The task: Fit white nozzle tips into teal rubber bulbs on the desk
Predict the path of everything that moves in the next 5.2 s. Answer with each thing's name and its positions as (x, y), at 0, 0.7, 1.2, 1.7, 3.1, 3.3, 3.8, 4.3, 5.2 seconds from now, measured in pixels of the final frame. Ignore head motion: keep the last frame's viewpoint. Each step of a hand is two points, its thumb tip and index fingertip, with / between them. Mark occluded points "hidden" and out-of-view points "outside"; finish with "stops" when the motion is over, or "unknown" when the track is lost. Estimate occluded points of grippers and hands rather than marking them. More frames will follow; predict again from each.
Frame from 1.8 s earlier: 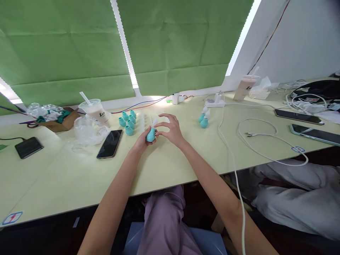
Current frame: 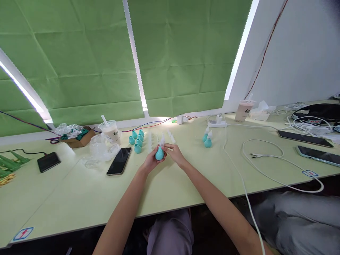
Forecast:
teal bulb with white nozzle: (159, 154) (160, 152) (162, 154) (162, 151) (171, 145) (175, 142) (182, 137) (186, 125) (185, 125)
left hand: (159, 146)/(165, 150) (160, 147)/(164, 150) (162, 150)/(161, 153) (160, 147)/(162, 150) (148, 144)/(149, 144) stops
right hand: (161, 146)/(158, 147) (166, 142)/(161, 141) (167, 144)/(165, 142) (165, 144)/(162, 141) (168, 145)/(169, 144) (172, 143)/(173, 142) (180, 137)/(182, 136) (188, 126)/(188, 123) (186, 122)/(189, 114)

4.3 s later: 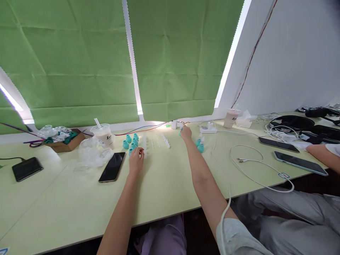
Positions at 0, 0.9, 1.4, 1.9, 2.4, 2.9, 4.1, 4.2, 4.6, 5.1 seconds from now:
pair of teal bulbs with white nozzles: (200, 146) (200, 146) (200, 146) (195, 140) (185, 130) (188, 132) (187, 137) stops
right hand: (183, 131)/(183, 129) (181, 128)/(184, 120) (194, 142)/(208, 136) (193, 138)/(195, 139) (184, 132)/(185, 131) (186, 134)/(188, 132) (157, 150)/(156, 144) (149, 156)/(149, 149) (152, 152)/(151, 147) (175, 145)/(172, 142)

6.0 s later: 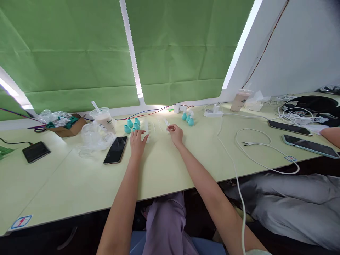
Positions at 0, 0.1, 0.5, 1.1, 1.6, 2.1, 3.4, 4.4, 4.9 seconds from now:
white nozzle tip: (169, 129) (163, 130) (152, 133) (146, 135) (154, 135) (158, 138) (161, 138) stops
left hand: (148, 135)/(146, 132) (153, 136)/(151, 131) (155, 134)/(153, 130) (150, 134)/(149, 130) (157, 137)/(156, 132) (161, 138)/(161, 136) (162, 138)/(162, 136) (163, 139)/(164, 140) (163, 141)/(163, 142)
right hand: (168, 129)/(167, 128) (162, 129)/(162, 128) (156, 132)/(155, 132) (155, 132)/(154, 132) (157, 135)/(156, 135) (160, 136)/(158, 136) (162, 136)/(161, 134) (162, 139)/(160, 137) (161, 140)/(161, 137)

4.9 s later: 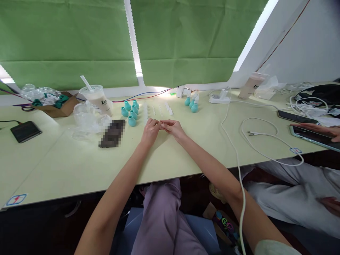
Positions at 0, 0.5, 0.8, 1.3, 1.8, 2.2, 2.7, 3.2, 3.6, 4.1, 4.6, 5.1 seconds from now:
white nozzle tip: (160, 125) (156, 124) (157, 125) (159, 124) (160, 123) (158, 123) (160, 123) (158, 122) (158, 124) (161, 118) (160, 119) (159, 120)
left hand: (163, 126)/(162, 128) (160, 123)/(160, 119) (160, 123)/(162, 121) (159, 123)/(163, 121) (159, 123)/(162, 120) (158, 121)/(160, 119) (158, 121)/(160, 118) (159, 122)/(160, 119) (156, 124)/(153, 113) (104, 139)/(99, 126) (112, 141)/(109, 128) (114, 141)/(111, 130)
right hand: (161, 125)/(160, 122) (159, 122)/(157, 117) (160, 122)/(157, 122) (161, 123)/(157, 121) (161, 122)/(156, 120) (159, 121)/(156, 125) (161, 120)/(156, 124) (160, 120)/(156, 124) (159, 124)/(156, 122) (163, 117)/(159, 117) (162, 118)/(158, 118) (160, 119)/(157, 119)

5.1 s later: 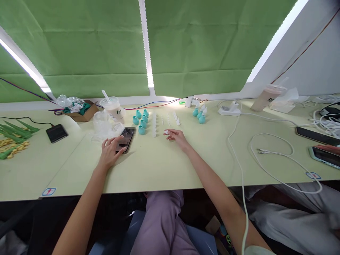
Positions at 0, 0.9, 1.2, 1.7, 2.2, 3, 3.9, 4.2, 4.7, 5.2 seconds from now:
white nozzle tip: (167, 132) (166, 131) (164, 132) (150, 127) (156, 129) (184, 130) (189, 129) stops
translucent plastic plug: (154, 135) (154, 135) (154, 135) (154, 135) (154, 135) (154, 135) (161, 132) (163, 134) (161, 135) (164, 135)
thin clear tube: hidden hidden hidden hidden hidden hidden hidden hidden (169, 125) (167, 133)
left hand: (125, 148)/(124, 138) (164, 134)/(164, 131) (162, 135)/(163, 133) (147, 127)/(151, 127) (156, 130)/(157, 129) (156, 135)/(150, 126) (161, 136)/(160, 130) (161, 138)/(166, 134) stops
right hand: (168, 131)/(165, 131) (167, 131)/(164, 131) (165, 132)/(161, 133) (169, 133)/(165, 132) (164, 135)/(163, 126) (184, 129)/(185, 128) (173, 128)/(169, 123) (170, 125)/(168, 127) (169, 124)/(168, 125) (165, 132)/(164, 133)

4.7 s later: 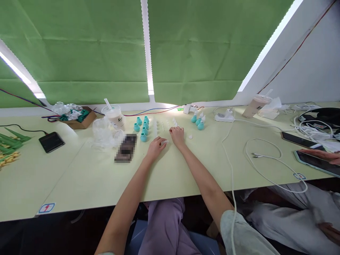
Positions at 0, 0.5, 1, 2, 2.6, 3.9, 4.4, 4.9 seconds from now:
thin clear tube: (171, 132) (170, 141) stops
right hand: (171, 131)/(169, 132) (168, 139)/(167, 140) (168, 140)/(167, 141) (168, 139)/(168, 141) (169, 140)/(168, 141) (168, 140)/(169, 139) stops

